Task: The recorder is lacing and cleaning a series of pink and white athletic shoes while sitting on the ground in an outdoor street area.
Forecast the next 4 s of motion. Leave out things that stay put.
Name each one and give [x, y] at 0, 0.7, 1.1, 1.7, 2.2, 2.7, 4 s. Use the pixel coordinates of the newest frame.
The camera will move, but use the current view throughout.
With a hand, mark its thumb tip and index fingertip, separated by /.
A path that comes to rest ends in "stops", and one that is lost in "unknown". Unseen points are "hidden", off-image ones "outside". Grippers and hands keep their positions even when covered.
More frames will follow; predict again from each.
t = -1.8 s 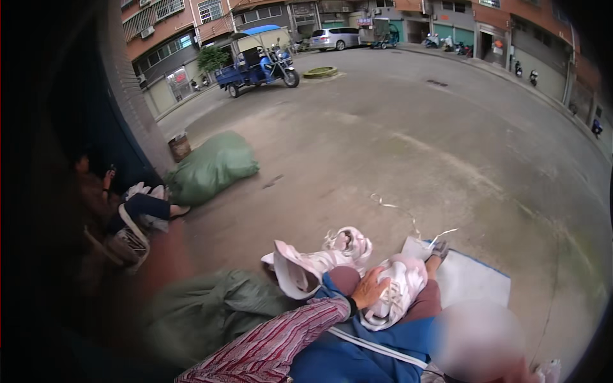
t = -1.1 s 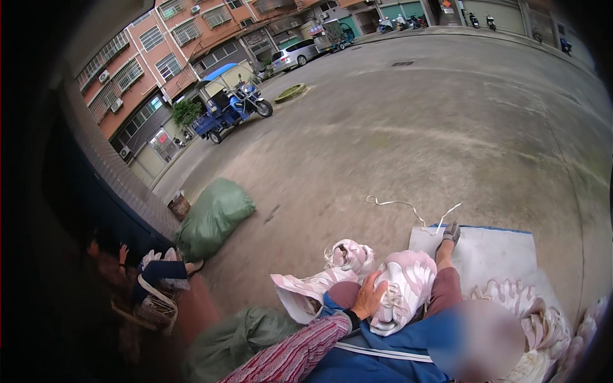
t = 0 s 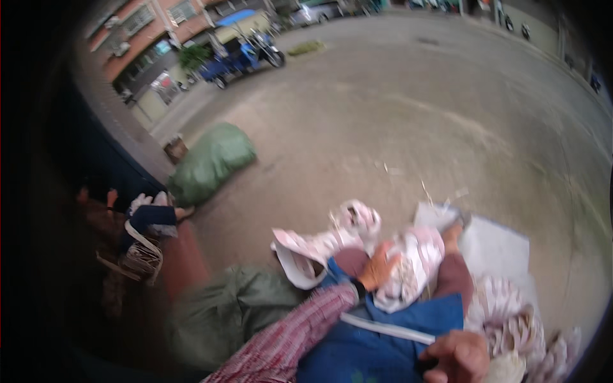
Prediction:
pink and white laced shoe upper: [407, 269] [412, 265] [408, 261] [397, 264] [381, 265] [361, 274] [303, 250]
left hand: [399, 256]/[393, 242] [386, 308]/[389, 298] [389, 312]/[395, 293] [394, 316]/[395, 297] [381, 304]/[389, 295] [338, 277]/[357, 273] [286, 249]/[293, 246]
right hand: [432, 372]/[440, 357] [458, 299]/[469, 285] [445, 293]/[462, 276] [426, 269]/[429, 266] [418, 262]/[412, 257] [412, 269]/[406, 270] [344, 264]/[347, 250]

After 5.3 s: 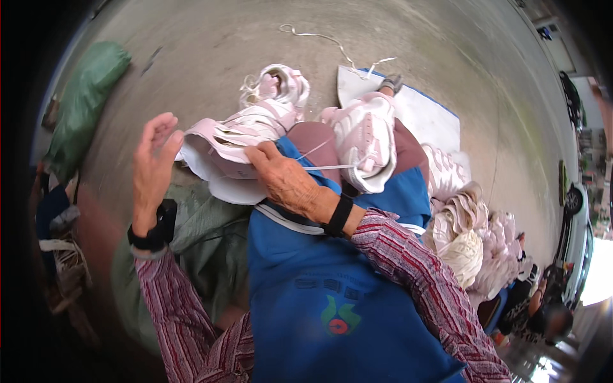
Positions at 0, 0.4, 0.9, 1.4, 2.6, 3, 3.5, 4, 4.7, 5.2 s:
pink and white laced shoe upper: [226, 159] [231, 163] [267, 114] stops
pink and white unlaced shoe upper: [367, 146] [363, 145] [367, 144] [366, 148] [373, 154] [373, 155] [382, 154] [382, 149] [373, 146] [384, 151]
left hand: [189, 137]/[187, 129] [252, 169]/[253, 149] [359, 159]/[360, 120] [336, 151]/[340, 122] [354, 171]/[366, 135] [352, 172]/[357, 130] [359, 182]/[380, 141] [365, 195]/[391, 165] [355, 166]/[359, 129] [368, 171]/[368, 131]
right hand: [269, 177]/[253, 156] [373, 163]/[377, 140] [375, 169]/[387, 149] [392, 174]/[397, 148] [383, 182]/[393, 161] [384, 183]/[394, 169] [385, 190]/[397, 172] [395, 183]/[405, 153] [380, 171]/[384, 147] [373, 145]/[381, 129]

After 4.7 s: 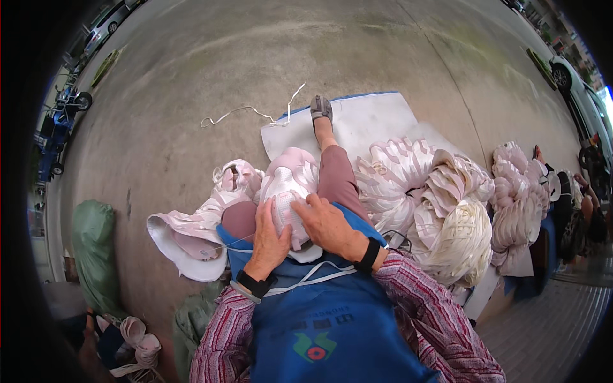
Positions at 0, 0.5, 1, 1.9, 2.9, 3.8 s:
left hand: [287, 228]/[269, 199] [291, 231]/[271, 200] [296, 244]/[275, 200] [275, 240]/[250, 205] [284, 247]/[287, 212] [260, 307]/[259, 305]
right hand: [308, 221]/[295, 201] [287, 205]/[285, 186] [311, 214]/[315, 192] [337, 209]/[345, 176] [434, 225]/[430, 227] [345, 272]/[346, 262]

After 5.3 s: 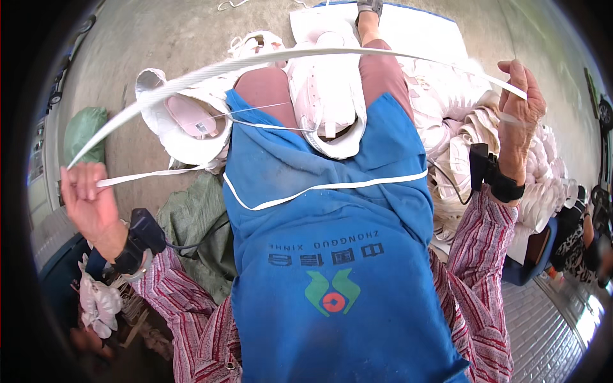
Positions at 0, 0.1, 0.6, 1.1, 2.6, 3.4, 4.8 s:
white flat shoelace: [287, 54] [280, 54] [312, 79] [315, 77] [308, 82] [281, 78] [309, 146]
left hand: [67, 165]/[75, 182] [62, 166]/[69, 181] [322, 107]/[301, 82] [304, 119]/[284, 83] [317, 137]/[331, 94] [107, 171]/[113, 155] [222, 166]/[224, 172]
right hand: [511, 66]/[497, 66] [489, 58]/[476, 56] [351, 107]/[364, 106] [353, 115]/[356, 107] [349, 125]/[356, 107] [512, 51]/[479, 28] [398, 116]/[390, 112]

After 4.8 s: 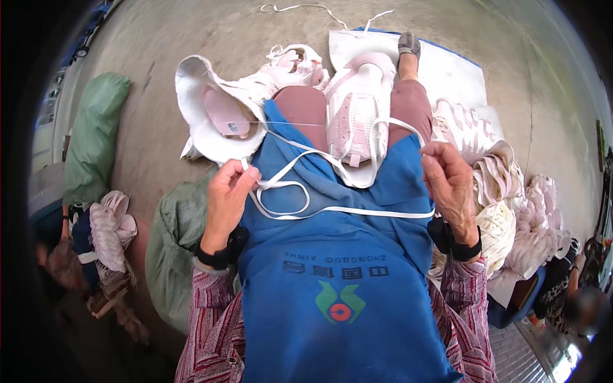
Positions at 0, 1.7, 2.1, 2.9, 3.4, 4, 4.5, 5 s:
white flat shoelace: [340, 170] [363, 184] [393, 179] [344, 175] stops
left hand: [254, 169]/[253, 175] [162, 132]/[174, 116] [116, 129]/[125, 119] [348, 107]/[329, 106] [361, 106]/[339, 105] [362, 102]/[358, 95] [363, 99]/[358, 94] [361, 95]/[356, 92]
right hand: [426, 161]/[419, 156] [447, 197]/[442, 196] [495, 141]/[487, 131] [385, 102]/[386, 98] stops

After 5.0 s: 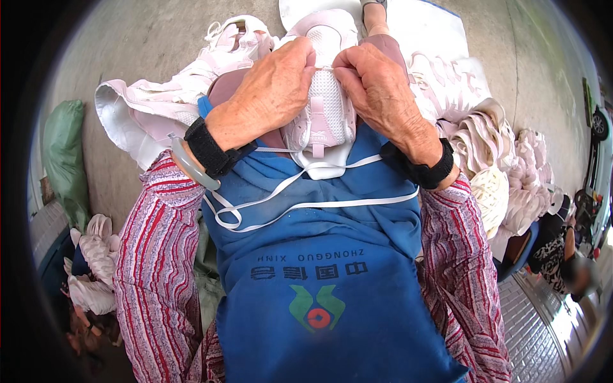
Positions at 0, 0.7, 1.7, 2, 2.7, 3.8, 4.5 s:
left hand: [310, 66]/[303, 63] [308, 70]/[301, 65] [308, 69]/[300, 64] [297, 74]/[286, 73] [304, 87]/[280, 92] [310, 83]/[284, 90] [308, 75]/[290, 77]
right hand: [339, 73]/[341, 69] [340, 73]/[342, 66] [331, 70]/[333, 66] [329, 72]/[329, 67] [323, 62]/[324, 55] [332, 78]/[342, 76] [337, 70]/[344, 65]

